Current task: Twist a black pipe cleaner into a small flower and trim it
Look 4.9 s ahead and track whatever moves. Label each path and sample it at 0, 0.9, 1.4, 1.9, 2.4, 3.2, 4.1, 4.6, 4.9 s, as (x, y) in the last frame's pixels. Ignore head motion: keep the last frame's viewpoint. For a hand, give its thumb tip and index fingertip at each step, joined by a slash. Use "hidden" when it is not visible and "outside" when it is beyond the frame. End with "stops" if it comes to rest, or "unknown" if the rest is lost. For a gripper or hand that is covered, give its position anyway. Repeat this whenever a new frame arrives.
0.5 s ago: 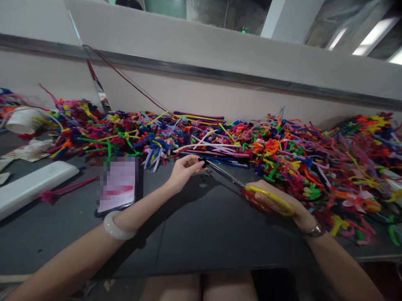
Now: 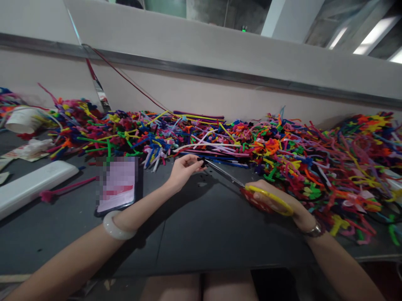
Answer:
scissors with red and yellow handles: (244, 186) (248, 176) (240, 182) (240, 183) (240, 183) hidden (245, 190) (245, 188) (251, 177)
right hand: (251, 194)/(253, 201) (260, 183)/(250, 195) (243, 203)/(246, 189) (243, 203)/(246, 192) (242, 199)/(247, 194) unknown

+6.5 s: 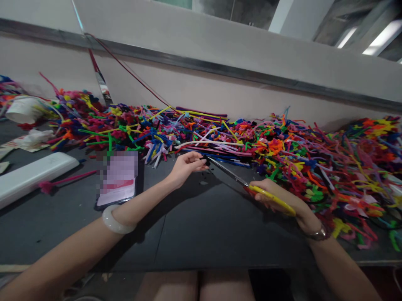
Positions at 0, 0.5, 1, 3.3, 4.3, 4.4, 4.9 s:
scissors with red and yellow handles: (247, 185) (248, 183) (247, 186) (250, 174) (247, 184) (247, 184) (252, 166)
right hand: (252, 197)/(257, 199) (257, 197)/(253, 198) (254, 198)/(253, 200) (253, 184)/(254, 187) (253, 198)/(257, 196) (251, 197)/(255, 195) (247, 182)/(254, 165)

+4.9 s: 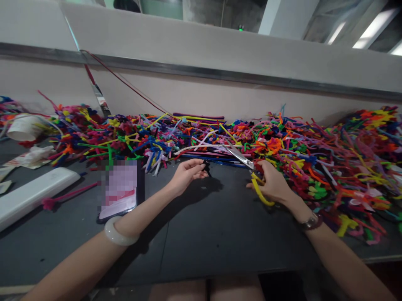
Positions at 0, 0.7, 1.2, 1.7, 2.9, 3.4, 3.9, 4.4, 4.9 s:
scissors with red and yellow handles: (252, 167) (247, 172) (248, 172) (248, 172) (246, 173) (243, 175) (244, 175) (245, 178) (245, 178)
black pipe cleaner flower: (207, 168) (205, 176) (204, 176) (204, 176) (207, 178) stops
left hand: (206, 166)/(205, 163) (205, 168)/(208, 165) (205, 169)/(208, 165) (206, 169)/(208, 166) (204, 172)/(208, 168) stops
right hand: (248, 184)/(254, 166) (252, 181)/(257, 166) (253, 179)/(257, 166) (254, 179)/(257, 166) (251, 180)/(254, 168) (244, 184)/(247, 171) (245, 183)/(249, 169) (245, 186)/(249, 173) (245, 188)/(250, 174)

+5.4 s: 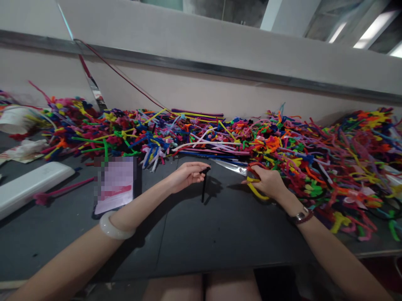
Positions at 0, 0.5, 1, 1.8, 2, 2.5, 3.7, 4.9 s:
black pipe cleaner flower: (205, 176) (207, 173) (205, 172) (205, 172) (205, 171) (205, 163) (208, 175) (208, 177)
left hand: (204, 169)/(209, 167) (204, 169)/(208, 166) (203, 166)/(204, 164) (203, 165)/(203, 166) (203, 165)/(204, 165) (202, 166)/(201, 160) (205, 168)/(207, 168) (206, 172)/(209, 174)
right hand: (245, 179)/(250, 171) (247, 178)/(252, 165) (247, 181)/(251, 167) (251, 177)/(253, 165) (253, 175)/(253, 166) (249, 173)/(254, 163) (248, 178)/(252, 165) (253, 176)/(252, 166)

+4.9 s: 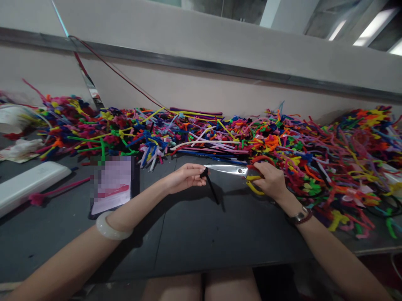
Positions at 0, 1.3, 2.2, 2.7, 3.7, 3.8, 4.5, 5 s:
black pipe cleaner flower: (207, 176) (204, 163) (203, 169) (199, 172) stops
left hand: (204, 171)/(208, 173) (203, 165)/(204, 161) (202, 162)/(201, 167) (202, 163)/(197, 169) (202, 164)/(200, 169) stops
right hand: (252, 175)/(251, 165) (243, 176)/(250, 167) (246, 177)/(252, 161) (254, 171)/(254, 163) (249, 175)/(250, 161) (248, 175)/(250, 161) (252, 172)/(254, 161) (256, 169)/(255, 162)

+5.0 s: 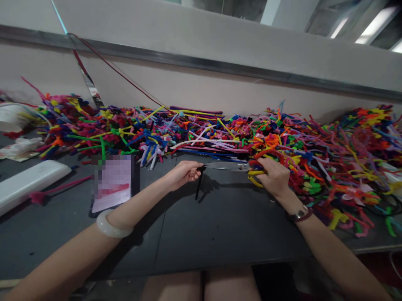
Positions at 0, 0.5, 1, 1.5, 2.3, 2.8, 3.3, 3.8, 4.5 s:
scissors with red and yellow handles: (246, 167) (246, 168) (246, 168) (245, 163) (237, 169) (238, 172) stops
black pipe cleaner flower: (201, 172) (202, 173) (202, 173) (207, 169) (206, 164) (210, 171) stops
left hand: (203, 165)/(201, 169) (202, 165)/(201, 169) (202, 166)/(201, 170) (204, 164)/(200, 167) (205, 167)/(205, 163) (208, 171)/(209, 170) stops
right hand: (256, 168)/(255, 160) (256, 168)/(256, 161) (258, 168)/(256, 160) (254, 169)/(254, 160) (243, 172)/(244, 168) (213, 171)/(212, 172) (215, 175)/(214, 176) (216, 174)/(214, 178) (219, 174)/(216, 174)

